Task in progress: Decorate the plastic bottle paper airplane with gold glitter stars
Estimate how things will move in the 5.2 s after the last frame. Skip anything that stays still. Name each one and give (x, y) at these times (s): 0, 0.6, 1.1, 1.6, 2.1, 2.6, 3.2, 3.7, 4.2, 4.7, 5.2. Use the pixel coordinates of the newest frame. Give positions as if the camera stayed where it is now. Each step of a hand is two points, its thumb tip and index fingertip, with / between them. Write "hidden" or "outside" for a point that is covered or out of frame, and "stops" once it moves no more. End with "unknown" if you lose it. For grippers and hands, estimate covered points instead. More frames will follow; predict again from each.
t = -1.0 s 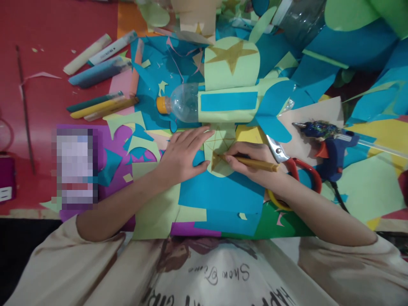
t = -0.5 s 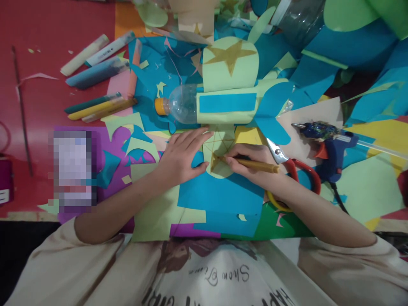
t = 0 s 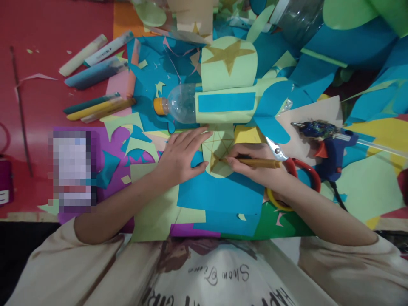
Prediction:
gold marker: (252, 162) (245, 173) (258, 160) (247, 152) (247, 154) (259, 152) (256, 161) (256, 159) (258, 155) (254, 150) (255, 148)
right hand: (227, 157)/(234, 168) (219, 169)/(226, 176) (223, 155)/(226, 158) (226, 150)/(223, 146) (224, 152)/(220, 151) (230, 147)/(230, 149) (224, 159)/(233, 166) (226, 158)/(235, 165) (228, 157)/(238, 161) (224, 147)/(241, 155) (225, 149)/(240, 155)

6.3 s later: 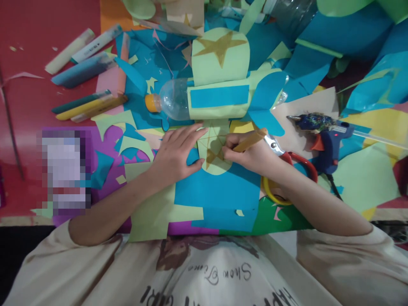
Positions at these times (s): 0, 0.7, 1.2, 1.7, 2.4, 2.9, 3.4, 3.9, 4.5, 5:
gold marker: (247, 142) (251, 140) (246, 141) (252, 140) (260, 150) (257, 154) (257, 153) (258, 148) (260, 154) (259, 157)
left hand: (201, 156)/(209, 132) (201, 156)/(208, 132) (202, 156)/(208, 132) (201, 156)/(207, 132) (196, 152)/(214, 147) (197, 152)/(214, 149) (196, 152)/(212, 151) (195, 152)/(214, 149) stops
right hand: (222, 149)/(237, 154) (222, 147)/(237, 152) (222, 152)/(239, 154) (223, 146)/(240, 150) (226, 150)/(232, 152) (227, 152)/(233, 155) (229, 152)/(235, 153) (227, 148)/(234, 149) (231, 153)/(228, 155) (231, 156)/(236, 162)

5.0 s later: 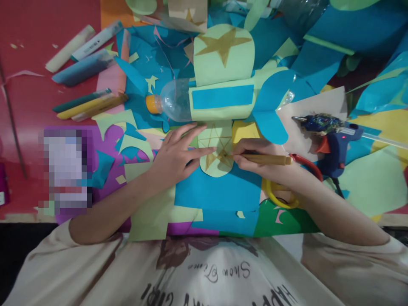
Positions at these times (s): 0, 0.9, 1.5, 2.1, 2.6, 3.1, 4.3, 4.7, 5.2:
gold marker: (262, 159) (268, 148) (263, 151) stops
right hand: (233, 157)/(238, 163) (227, 145)/(244, 155) (227, 147)/(244, 158) (232, 146)/(251, 155) (233, 153)/(250, 160) (231, 154)/(249, 162) (234, 155)/(252, 161) stops

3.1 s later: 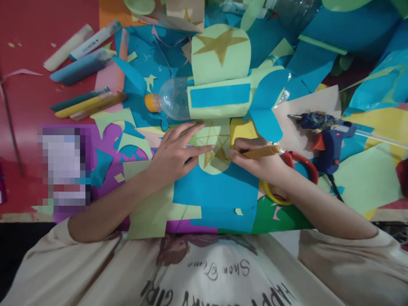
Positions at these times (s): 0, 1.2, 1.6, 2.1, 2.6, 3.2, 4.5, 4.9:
left hand: (197, 150)/(215, 148) (197, 151)/(215, 148) (197, 151)/(215, 147) (197, 151)/(215, 147) (197, 150)/(215, 149) (197, 150)/(215, 148) (197, 151)/(215, 148) (211, 169)/(217, 170)
right hand: (229, 152)/(246, 159) (231, 152)/(249, 158) (233, 149)/(248, 156) (232, 150)/(247, 156) (229, 152)/(246, 159) (230, 155)/(247, 161) (228, 154)/(243, 161) (231, 145)/(234, 143)

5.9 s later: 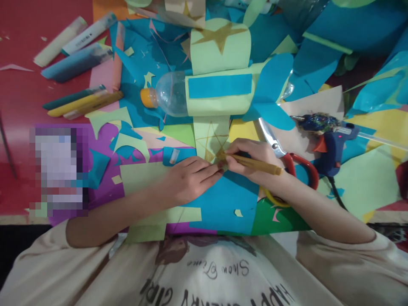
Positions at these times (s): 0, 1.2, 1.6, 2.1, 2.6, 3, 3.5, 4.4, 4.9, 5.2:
gold marker: (253, 163) (250, 139) (246, 134) (241, 135) (243, 134) (241, 134) (238, 137) (235, 136) (236, 138) (240, 137)
left hand: (211, 175)/(222, 174) (212, 181)/(222, 179) (208, 167)/(210, 159) (205, 160)/(207, 138) (205, 161)/(206, 145) stops
right hand: (228, 156)/(232, 161) (214, 144)/(221, 148) (211, 133)/(227, 141) (210, 137)/(228, 144) (210, 138)/(227, 144) (208, 138)/(227, 145) (207, 140)/(226, 147) (207, 143)/(225, 148) (209, 144)/(226, 147) (208, 140)/(227, 146)

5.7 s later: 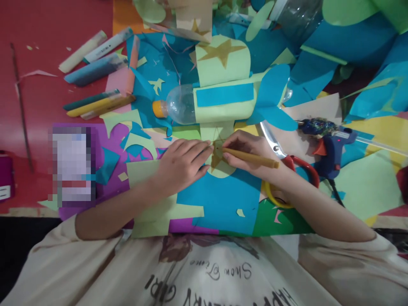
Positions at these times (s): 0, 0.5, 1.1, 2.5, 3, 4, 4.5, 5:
gold marker: (250, 158) (243, 158) (246, 157) (263, 138) (260, 146) (151, 61) stops
gold marker: (108, 107) (108, 107) (108, 107) (108, 107) (108, 107) (103, 68) (225, 134) (269, 135)
left hand: (209, 162)/(213, 153) (209, 162)/(211, 159) (209, 161)/(210, 158) (218, 147)/(214, 147) (231, 151)/(219, 150) (121, 88)/(119, 77) (213, 146)/(214, 143) (198, 135)/(193, 136)
right hand: (221, 157)/(226, 154) (219, 156)/(226, 157) (222, 158)/(230, 159) (246, 133)/(240, 137) (241, 147)/(237, 147) (233, 141)/(230, 140) (242, 142)/(224, 136) (251, 129)/(254, 142)

